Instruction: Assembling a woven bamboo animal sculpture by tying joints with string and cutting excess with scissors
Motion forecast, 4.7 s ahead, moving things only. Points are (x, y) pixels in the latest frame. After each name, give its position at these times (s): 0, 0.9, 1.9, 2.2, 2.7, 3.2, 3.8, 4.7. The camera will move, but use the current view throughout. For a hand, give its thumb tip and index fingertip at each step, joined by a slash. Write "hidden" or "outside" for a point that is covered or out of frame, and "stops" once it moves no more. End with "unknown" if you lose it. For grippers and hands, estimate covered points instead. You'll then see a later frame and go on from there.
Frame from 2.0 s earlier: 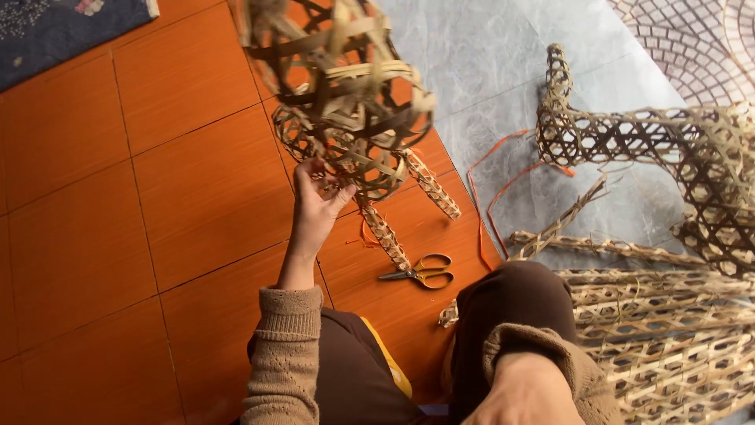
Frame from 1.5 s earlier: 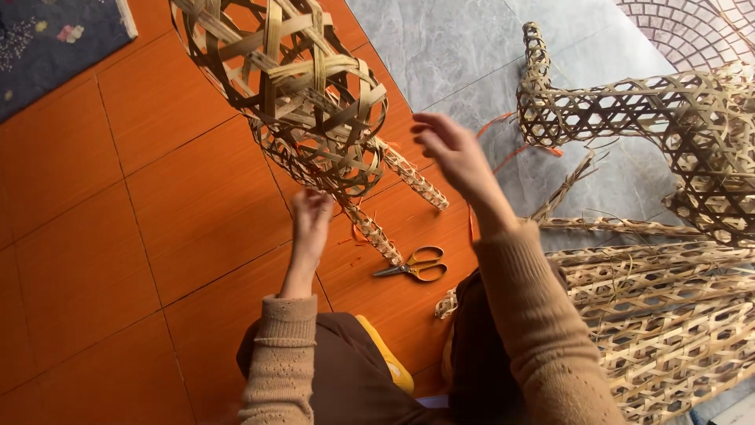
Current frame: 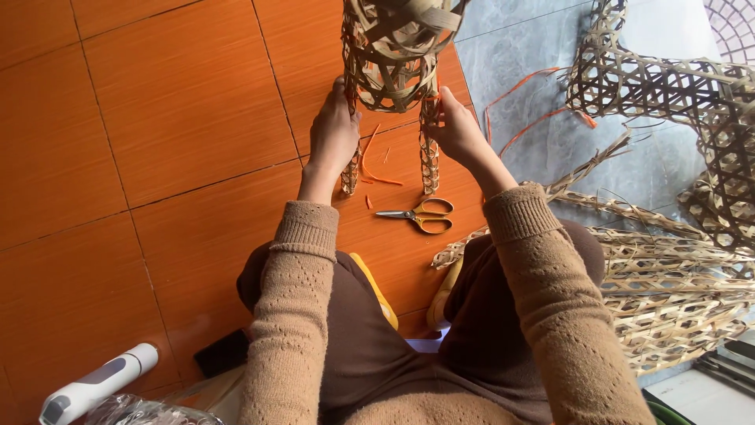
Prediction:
woven bamboo horse sculpture: (392, 65) (315, 57) (317, 57) (337, 41) (383, 56) (399, 83) (391, 33) (385, 41)
left hand: (354, 109)/(339, 80) (350, 131)/(346, 145) (354, 143)/(349, 154) (376, 131)/(364, 139) (369, 159)/(359, 160) (365, 141)/(359, 133) (367, 129)/(355, 112) (361, 135)/(354, 111)
right hand: (426, 126)/(428, 110) (358, 141)/(359, 119) (364, 132)/(367, 139) (365, 131)/(366, 121) (408, 121)/(409, 113) (408, 122)/(398, 111) (445, 105)/(452, 81) outside

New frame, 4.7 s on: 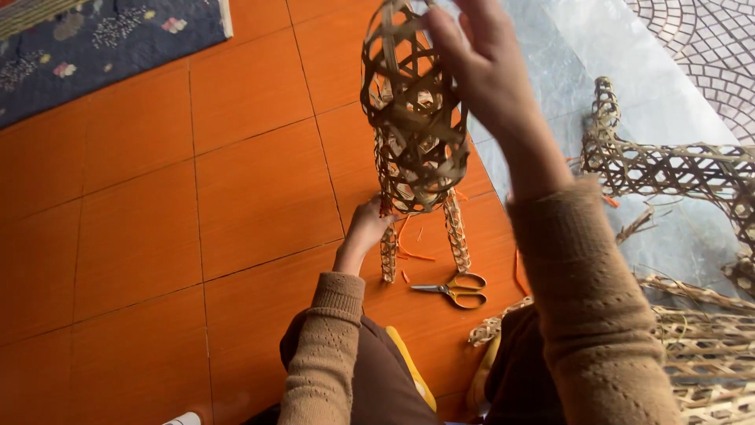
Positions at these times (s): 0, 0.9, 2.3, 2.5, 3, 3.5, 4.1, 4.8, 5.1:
woven bamboo horse sculpture: (415, 148) (402, 144) (404, 141) (403, 140) (405, 133) (404, 139) (384, 139) stops
short orange string: (402, 248) hidden hidden (441, 230) hidden hidden (433, 194) (416, 198) (413, 197)
left hand: (397, 216)/(392, 198) (381, 187)/(381, 181) (404, 183)/(400, 174) (403, 184)/(397, 171) (405, 176)/(405, 178) (394, 178)/(402, 177) (380, 184)/(386, 183) (383, 189)/(386, 177) (382, 191)/(386, 179)
right hand: (436, 14)/outside (398, 227)/(409, 223) (426, 259)/(424, 260) (449, 225)/(447, 226) (444, 226)/(447, 237) (585, 407)/(592, 382) (443, 217)/(453, 223) (421, 211)/(423, 221) (418, 216)/(422, 225)

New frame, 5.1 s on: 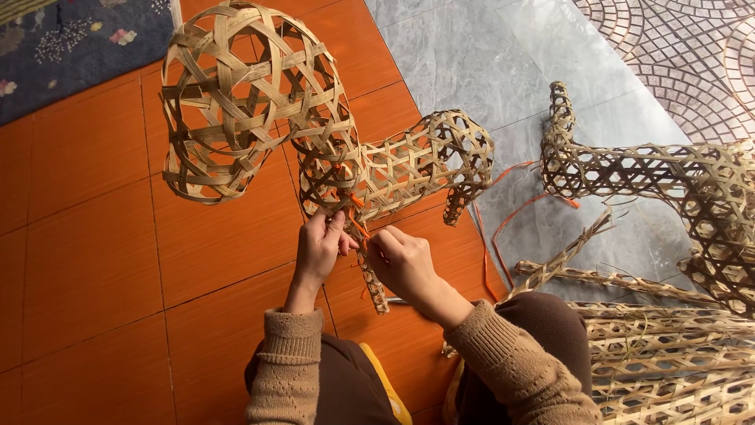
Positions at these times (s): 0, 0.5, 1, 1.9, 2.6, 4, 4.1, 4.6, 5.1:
woven bamboo horse sculpture: (340, 165) (331, 167) (329, 166) (371, 173) (373, 179) (382, 172) (383, 175) stops
short orange string: (360, 230) (357, 231) (365, 224) (393, 266) (403, 273) (382, 215) (381, 218) (352, 243) (376, 226)
left hand: (338, 215)/(343, 201) (334, 213)/(340, 205) (333, 214)/(339, 206) (367, 220)/(376, 225) (353, 230)/(365, 222) (374, 234)/(377, 224) (370, 235)/(371, 224) (371, 241)/(368, 239) (368, 229)/(375, 229)
right hand: (374, 243)/(378, 254) (371, 240)/(376, 250) (374, 232)/(380, 245) (376, 223)/(382, 198) (378, 227)/(376, 221) (372, 246)/(366, 211) (371, 246)/(355, 216) (374, 250)/(375, 245) (384, 233)/(369, 223)

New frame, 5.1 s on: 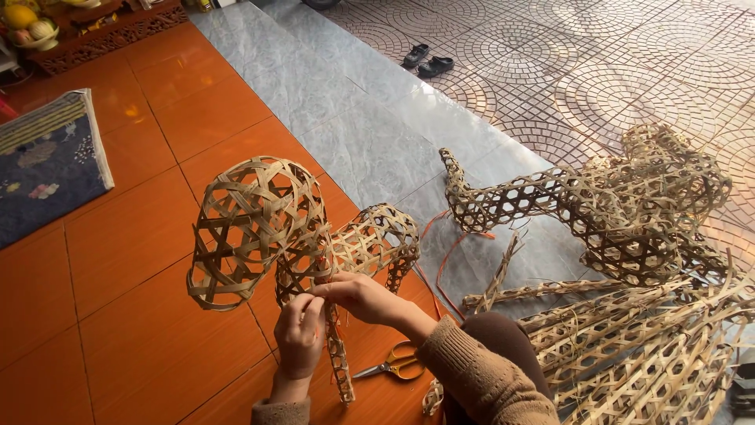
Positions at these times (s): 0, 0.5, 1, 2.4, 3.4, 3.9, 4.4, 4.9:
short orange string: (319, 295) (324, 299) (336, 303) (328, 301) (323, 305) (318, 306) (327, 303) (331, 316)
left hand: (312, 300)/(318, 298) (305, 311)/(305, 307) (336, 318)/(341, 308) (330, 308)/(329, 309) (321, 314)/(321, 308) (320, 306)/(316, 304) (320, 318)/(323, 324) (312, 332)/(321, 337)
right hand: (326, 299)/(311, 293) (341, 289)/(339, 291) (337, 295)/(339, 298) (335, 295)/(330, 298) (330, 314)/(329, 317) (323, 304)/(313, 303) (336, 291)/(332, 294) (334, 356)/(343, 338)

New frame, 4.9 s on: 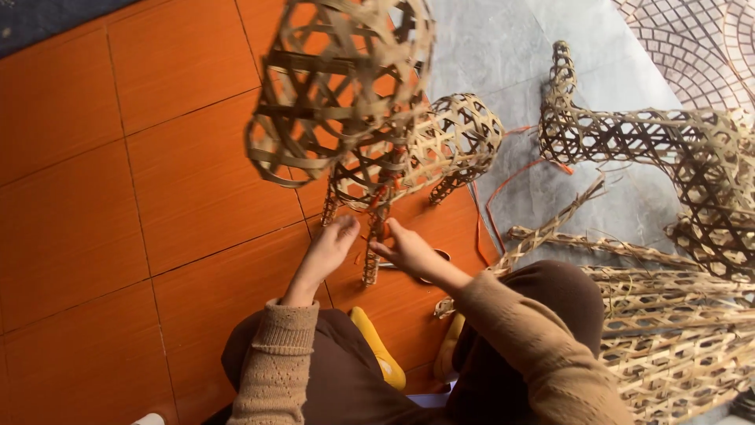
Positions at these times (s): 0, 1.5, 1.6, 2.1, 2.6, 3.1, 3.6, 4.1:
woven bamboo horse sculpture: (383, 142) (329, 166) (327, 166) (331, 168) (334, 169) (312, 152) (295, 187) (292, 185)
yellow-handled scissors: (419, 266) (405, 239) (404, 237) (399, 241) (402, 241) (399, 237) (383, 244) (380, 251)
left hand: (357, 221)/(363, 227) (313, 211)/(332, 208) (314, 211)/(334, 209) (320, 213)/(337, 209) (324, 211)/(339, 205) (311, 216)/(322, 213) (100, 371)/(104, 350) outside/(54, 403)
right hand: (371, 248)/(383, 233) (385, 223)/(387, 214) (386, 223)/(389, 210) (382, 221)/(381, 230) (384, 224)/(387, 216) (378, 227)/(380, 219) (370, 245)/(363, 235) (363, 247)/(360, 241)

